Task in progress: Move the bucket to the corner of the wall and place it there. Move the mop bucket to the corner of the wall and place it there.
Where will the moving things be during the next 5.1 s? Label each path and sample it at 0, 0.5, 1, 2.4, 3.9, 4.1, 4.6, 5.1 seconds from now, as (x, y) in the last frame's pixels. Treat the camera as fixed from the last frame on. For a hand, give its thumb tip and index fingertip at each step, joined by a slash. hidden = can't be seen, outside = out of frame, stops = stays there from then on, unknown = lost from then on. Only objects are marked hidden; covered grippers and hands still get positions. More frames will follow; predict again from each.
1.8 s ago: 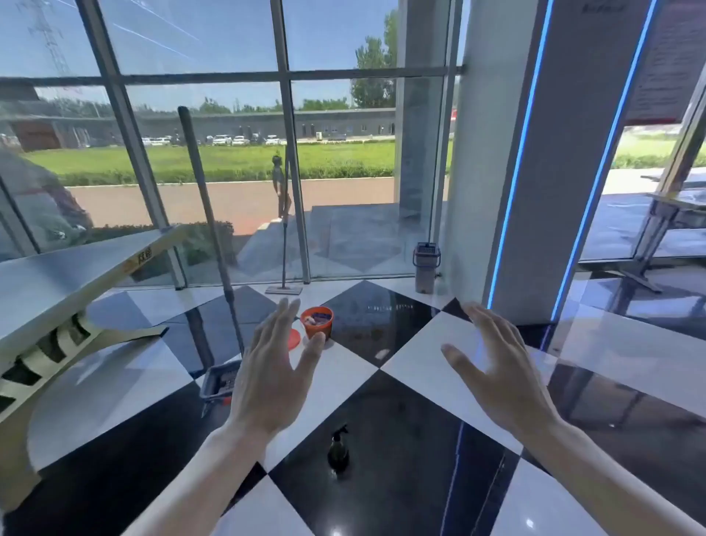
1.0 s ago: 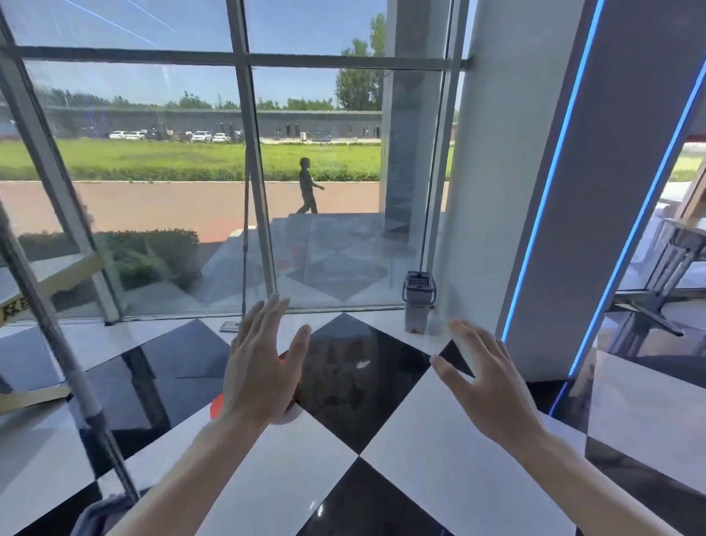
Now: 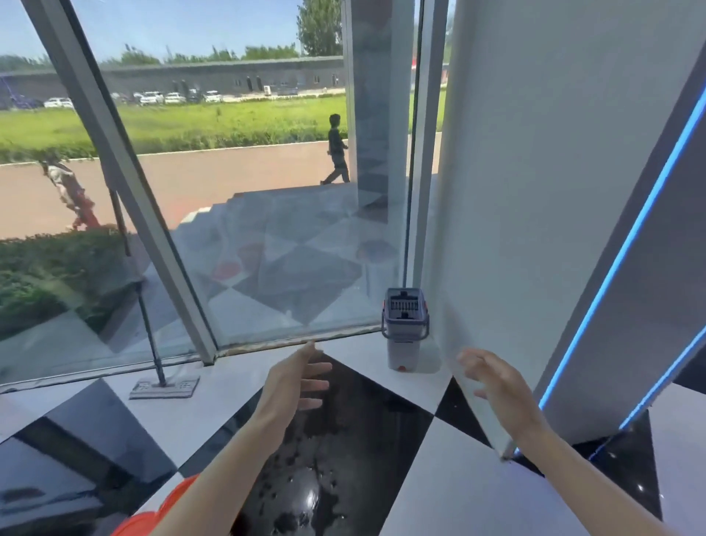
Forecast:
small gray and purple wringer bucket: (405, 325) (405, 325) (405, 325) (415, 323) (427, 316) stops
left hand: (310, 342)/(326, 353) (358, 258)/(367, 270) (383, 263)/(387, 272) (397, 299)/(401, 297) (394, 272)/(393, 274) (380, 249)/(378, 246) (342, 206)/(330, 203) (247, 240)/(212, 241)
right hand: (463, 353)/(451, 350) (433, 256)/(428, 263) (427, 260)/(424, 263) (422, 320)/(429, 322) (412, 284)/(422, 284) (398, 254)/(408, 254) (356, 209)/(353, 206) (286, 226)/(267, 223)

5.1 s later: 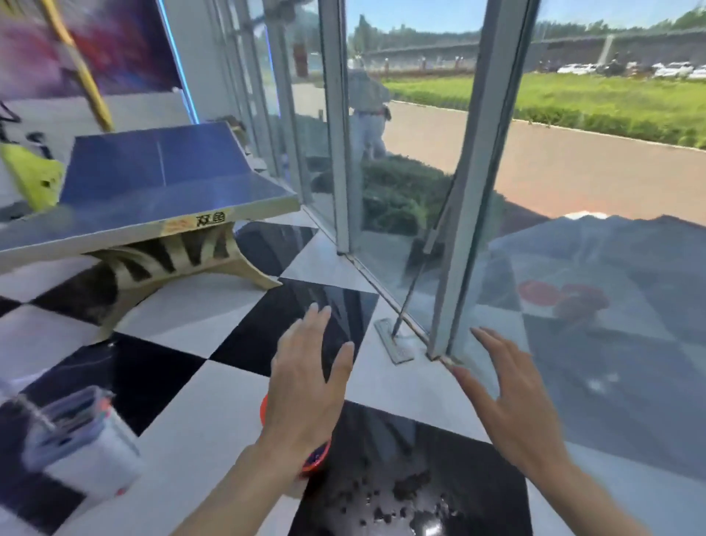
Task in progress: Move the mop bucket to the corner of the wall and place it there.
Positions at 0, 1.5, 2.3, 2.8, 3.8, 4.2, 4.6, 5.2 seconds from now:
gray and purple mop bucket with mop: (84, 442) (84, 442) (79, 436) (89, 429) (274, 431) (444, 533) outside outside
left hand: (348, 340)/(332, 300) outside (44, 444)/(45, 442) (42, 431)/(46, 429) (225, 389)/(245, 383) (419, 447)/(418, 442) outside outside
right hand: (458, 366)/(467, 326) (63, 390)/(79, 389) (92, 419)/(106, 417) (96, 420)/(109, 421) (281, 469)/(311, 489) outside outside outside

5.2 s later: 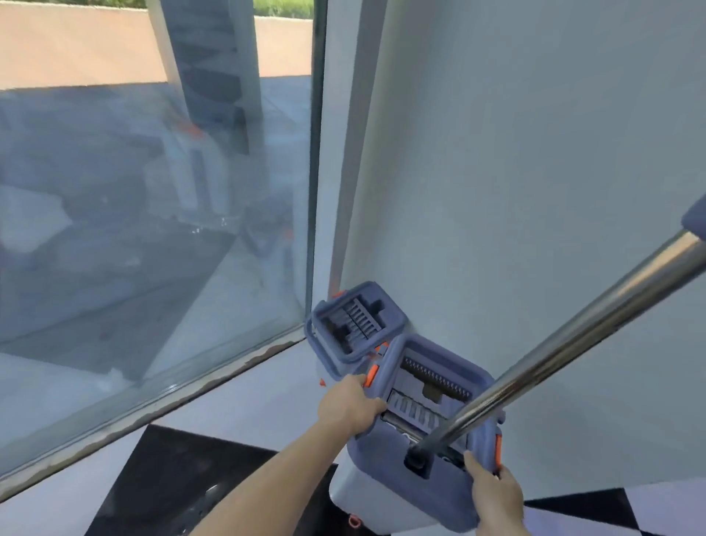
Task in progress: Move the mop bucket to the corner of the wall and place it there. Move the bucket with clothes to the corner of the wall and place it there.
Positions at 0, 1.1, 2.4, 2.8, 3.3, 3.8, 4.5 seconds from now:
gray and purple mop bucket with mop: (425, 433) (397, 404) (397, 404) (405, 400) (405, 400) (405, 400) hidden
left hand: (384, 400)/(373, 392) (380, 372)/(381, 360) (377, 368)/(378, 359) (364, 364)/(363, 341) (228, 386)/(220, 342) unknown
right hand: (466, 452)/(477, 466) (417, 416)/(425, 428) (422, 412)/(445, 411) (403, 409)/(426, 392) (306, 448)/(323, 400) unknown

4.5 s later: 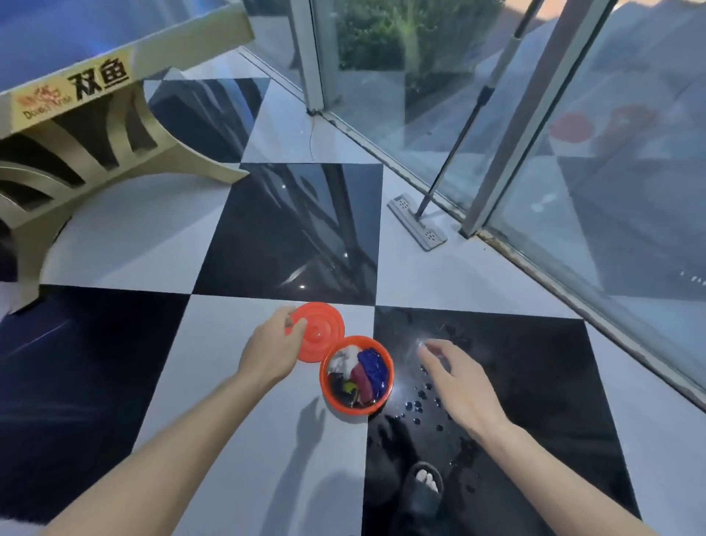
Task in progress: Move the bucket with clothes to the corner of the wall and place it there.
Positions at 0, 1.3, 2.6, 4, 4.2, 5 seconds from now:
orange bucket with clothes: (356, 376) (356, 376) (352, 383) (360, 380) (371, 386) outside
left hand: (301, 318)/(295, 307) (323, 337)/(337, 352) (319, 356)/(327, 349) (355, 358)/(347, 364) (361, 369)/(354, 373) outside
right hand: (421, 346)/(420, 337) (362, 326)/(365, 342) (342, 336)/(339, 347) (372, 379)/(375, 382) (388, 394)/(391, 396) outside

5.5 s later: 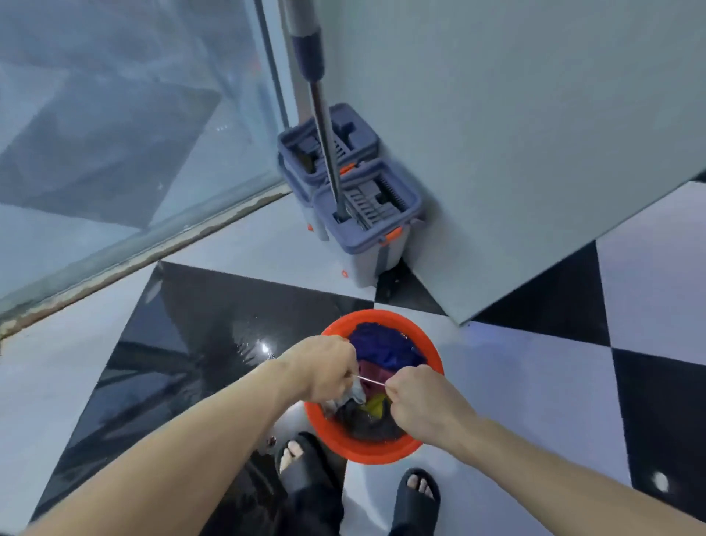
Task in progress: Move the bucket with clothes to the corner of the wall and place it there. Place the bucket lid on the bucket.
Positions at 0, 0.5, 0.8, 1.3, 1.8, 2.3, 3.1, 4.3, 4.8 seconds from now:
orange bucket with clothes: (373, 386) (410, 325) (404, 314) (406, 296) stops
left hand: (339, 371)/(331, 382) (399, 296)/(391, 297) (401, 284)/(394, 284) (400, 271)/(395, 272) (400, 269)/(395, 270) (371, 286)/(369, 292) (360, 267)/(363, 253) outside outside
right hand: (398, 389)/(408, 404) (439, 324)/(441, 323) (429, 309)/(433, 308) (424, 291)/(425, 292) (420, 291)/(421, 293) (398, 319)/(393, 317) (393, 292)/(397, 277) outside outside

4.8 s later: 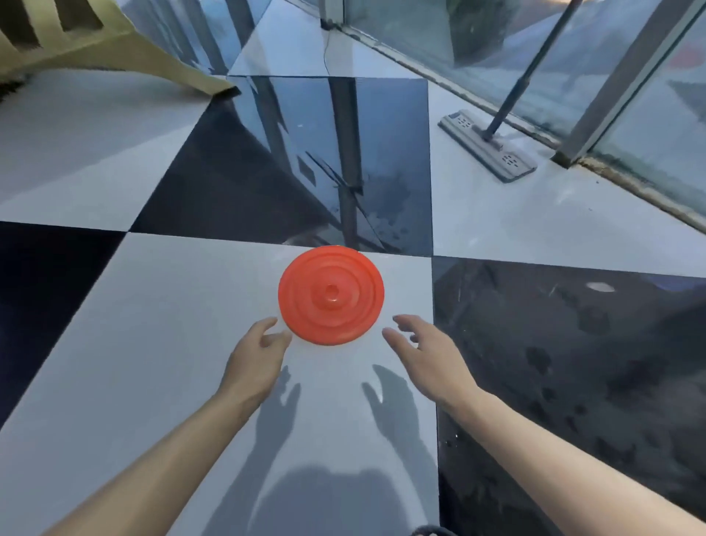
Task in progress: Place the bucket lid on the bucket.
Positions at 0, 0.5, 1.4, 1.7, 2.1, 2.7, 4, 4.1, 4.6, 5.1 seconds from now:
round orange lid: (331, 294) (330, 297) (337, 311) (354, 332) (409, 401) hidden hidden hidden hidden hidden
left hand: (287, 328)/(279, 314) (269, 358)/(278, 363) (244, 348)/(261, 361) (245, 312)/(274, 340) (333, 369)/(348, 369) outside outside outside outside outside
right hand: (385, 325)/(391, 313) (366, 309)/(385, 310) (379, 316)/(384, 313) (411, 347)/(410, 349) (498, 457)/(497, 444) unknown

